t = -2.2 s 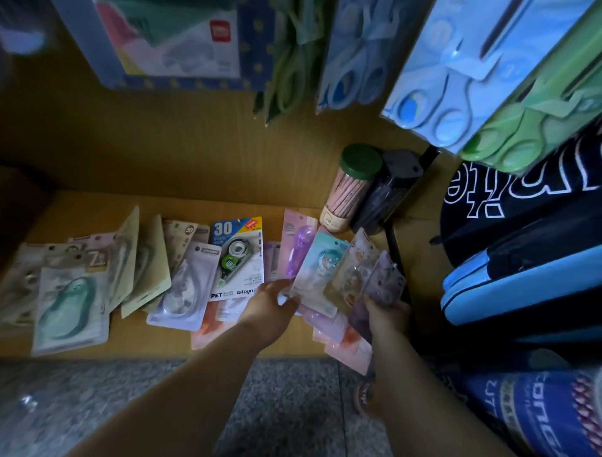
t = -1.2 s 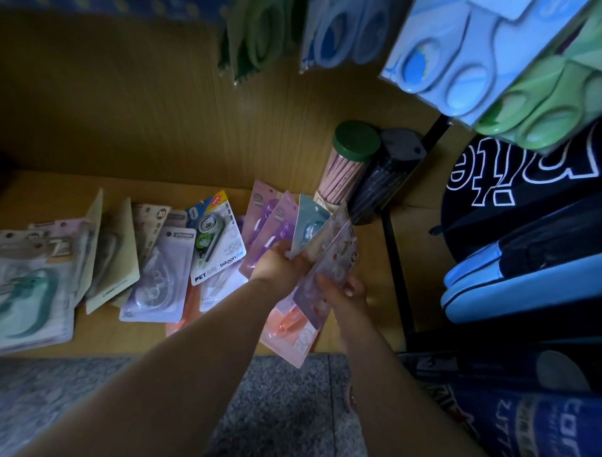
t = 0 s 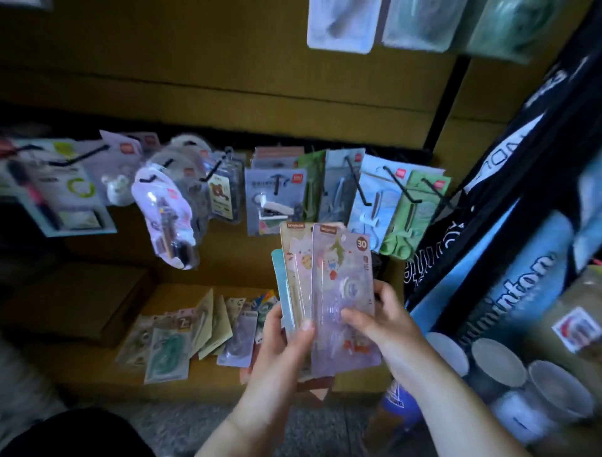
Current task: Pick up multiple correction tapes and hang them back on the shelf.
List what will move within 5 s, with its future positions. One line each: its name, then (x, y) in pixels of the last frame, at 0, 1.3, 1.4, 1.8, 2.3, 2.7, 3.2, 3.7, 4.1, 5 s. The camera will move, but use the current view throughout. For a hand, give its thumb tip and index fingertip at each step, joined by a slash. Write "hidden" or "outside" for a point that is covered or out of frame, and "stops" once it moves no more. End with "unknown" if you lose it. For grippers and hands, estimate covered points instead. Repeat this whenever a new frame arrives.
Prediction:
lavender cartoon correction tape pack: (342, 297) outside outside outside outside outside outside stops
beige cartoon correction tape pack: (299, 273) (180, 116) (181, 116) (159, 114) (153, 95) (181, 94) (193, 63) (275, 2) (285, 16) (279, 22)
teal correction tape pack: (280, 283) (130, 108) (119, 106) (86, 97) (67, 43) (115, 74) (150, 55) outside outside outside
left hand: (322, 316)/(309, 293) (127, 60)/(129, 57) (88, 56)/(126, 62) (96, 51)/(91, 51) outside/(80, 18) (96, 32)/(100, 19) (159, 3)/outside (119, 11)/outside (114, 14)/outside outside
right hand: (333, 310)/(348, 280) outside outside outside outside outside outside outside outside outside

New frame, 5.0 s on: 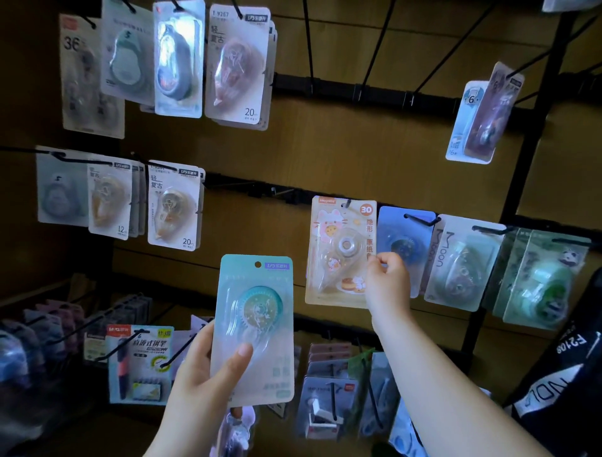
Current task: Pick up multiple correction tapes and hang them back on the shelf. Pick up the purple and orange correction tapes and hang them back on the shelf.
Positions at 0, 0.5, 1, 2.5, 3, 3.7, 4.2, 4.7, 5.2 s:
beige cartoon correction tape pack: (340, 252) (336, 246) (325, 243) stops
teal correction tape pack: (254, 328) (257, 324) (364, 299) (387, 260) (383, 255) (382, 230) stops
left hand: (253, 347)/(244, 313) (269, 350)/(254, 310) (388, 328)/(381, 317) (398, 276)/(383, 276) (387, 282)/(369, 288) outside outside outside outside
right hand: (374, 254)/(368, 257) (350, 263)/(352, 261) (419, 256)/(422, 280) (428, 227)/(424, 244) (425, 242)/(414, 250) outside outside outside outside

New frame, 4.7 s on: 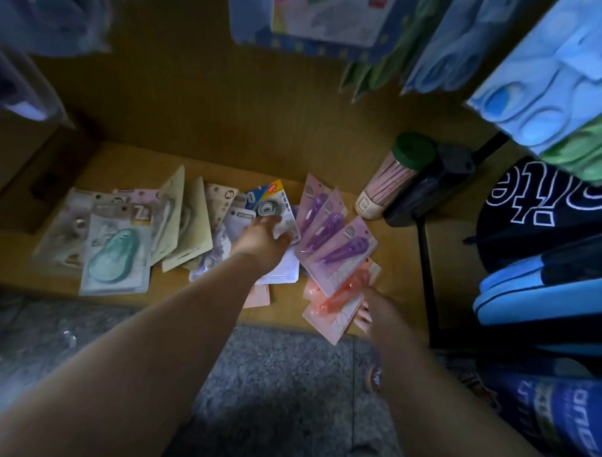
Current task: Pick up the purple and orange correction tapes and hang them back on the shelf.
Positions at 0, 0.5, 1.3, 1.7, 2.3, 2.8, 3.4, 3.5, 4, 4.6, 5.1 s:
purple correction tape on pink card: (340, 254) (340, 241) (340, 242) (385, 231) hidden hidden hidden hidden hidden hidden hidden
orange correction tape pack: (340, 302) (316, 284) (319, 298) (352, 295) outside hidden hidden hidden hidden hidden hidden
orange correction tape pack: (313, 289) (337, 298) (350, 244) (358, 213) hidden hidden hidden hidden hidden hidden hidden
left hand: (290, 231)/(281, 221) (311, 233)/(305, 217) (293, 251)/(297, 236) (293, 234)/(289, 220) outside/(529, 328) unknown
right hand: (344, 284)/(346, 294) (344, 256)/(339, 266) (325, 245)/(321, 254) (367, 239)/(356, 238) unknown

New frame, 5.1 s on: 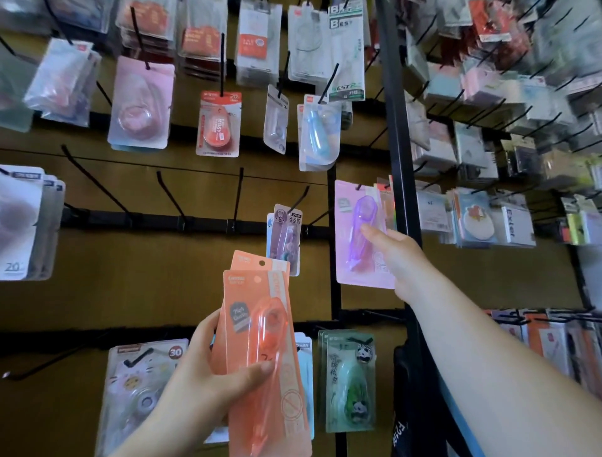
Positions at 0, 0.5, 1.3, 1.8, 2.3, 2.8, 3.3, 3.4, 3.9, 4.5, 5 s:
purple correction tape on pink card: (363, 235) (334, 248) (329, 245) stops
orange correction tape pack: (265, 363) (241, 363) (234, 350) (262, 300) (251, 224) (238, 221) (235, 239) (235, 242) (226, 243) (215, 205) (215, 205)
orange correction tape pack: (259, 262) (237, 265) (217, 260) (190, 326) (144, 332) (120, 335) (98, 343) (102, 337) (127, 338) (192, 291) (229, 221)
left hand: (283, 364)/(241, 310) (246, 377)/(220, 307) (250, 339)/(219, 299) (197, 336)/(183, 306) (155, 345)/(138, 309) (131, 356)/(108, 334) (98, 375)/(98, 335) (108, 362)/(102, 328) (131, 357)/(120, 331) (194, 325)/(157, 282) (230, 244)/(202, 206)
right hand: (358, 224)/(355, 228) (333, 237)/(344, 246) (249, 323)/(252, 329) (282, 280)/(275, 290) (270, 211)/(261, 215) (257, 211)/(246, 224) (257, 233)/(252, 248) (252, 234)/(249, 247) (228, 242)/(241, 240) (225, 242)/(218, 249) (250, 209)/(254, 183)

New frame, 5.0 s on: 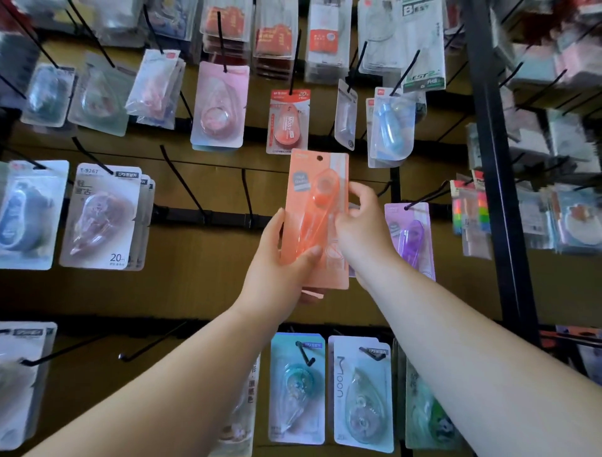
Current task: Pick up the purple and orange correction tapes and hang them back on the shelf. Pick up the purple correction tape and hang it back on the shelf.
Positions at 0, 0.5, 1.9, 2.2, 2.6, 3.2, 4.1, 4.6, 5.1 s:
orange correction tape pack: (315, 219) (318, 224) (306, 236) stops
left hand: (320, 242)/(288, 203) (323, 242)/(293, 206) (260, 318)/(277, 322) outside unknown
right hand: (335, 207)/(337, 179) (336, 209)/(337, 187) (345, 288)/(338, 277) outside outside outside outside outside outside

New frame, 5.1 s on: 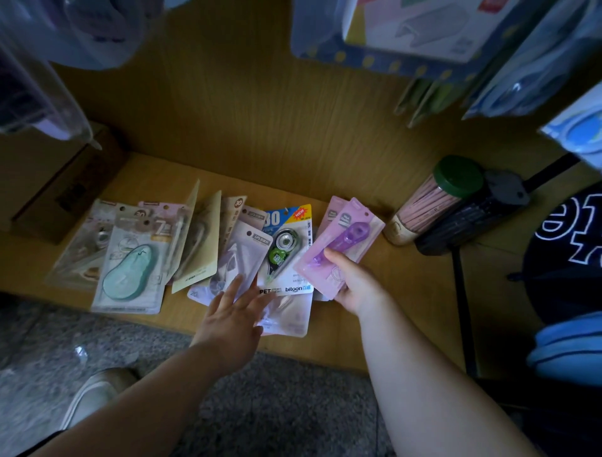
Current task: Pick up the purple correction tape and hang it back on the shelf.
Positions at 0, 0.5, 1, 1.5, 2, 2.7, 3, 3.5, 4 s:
purple correction tape on pink card: (340, 248) (392, 259) (471, 338) hidden hidden hidden hidden hidden hidden
purple correction tape on pink card: (331, 215) (366, 228) (374, 208) hidden hidden hidden hidden hidden hidden
white and pale blue correction tape pack: (334, 287) (341, 281) (329, 348) hidden hidden hidden hidden hidden hidden
left hand: (264, 313)/(276, 274) (268, 310)/(272, 272) (324, 294)/(329, 282) unknown
right hand: (318, 253)/(319, 253) (363, 265)/(366, 262) (418, 369)/(392, 298) unknown

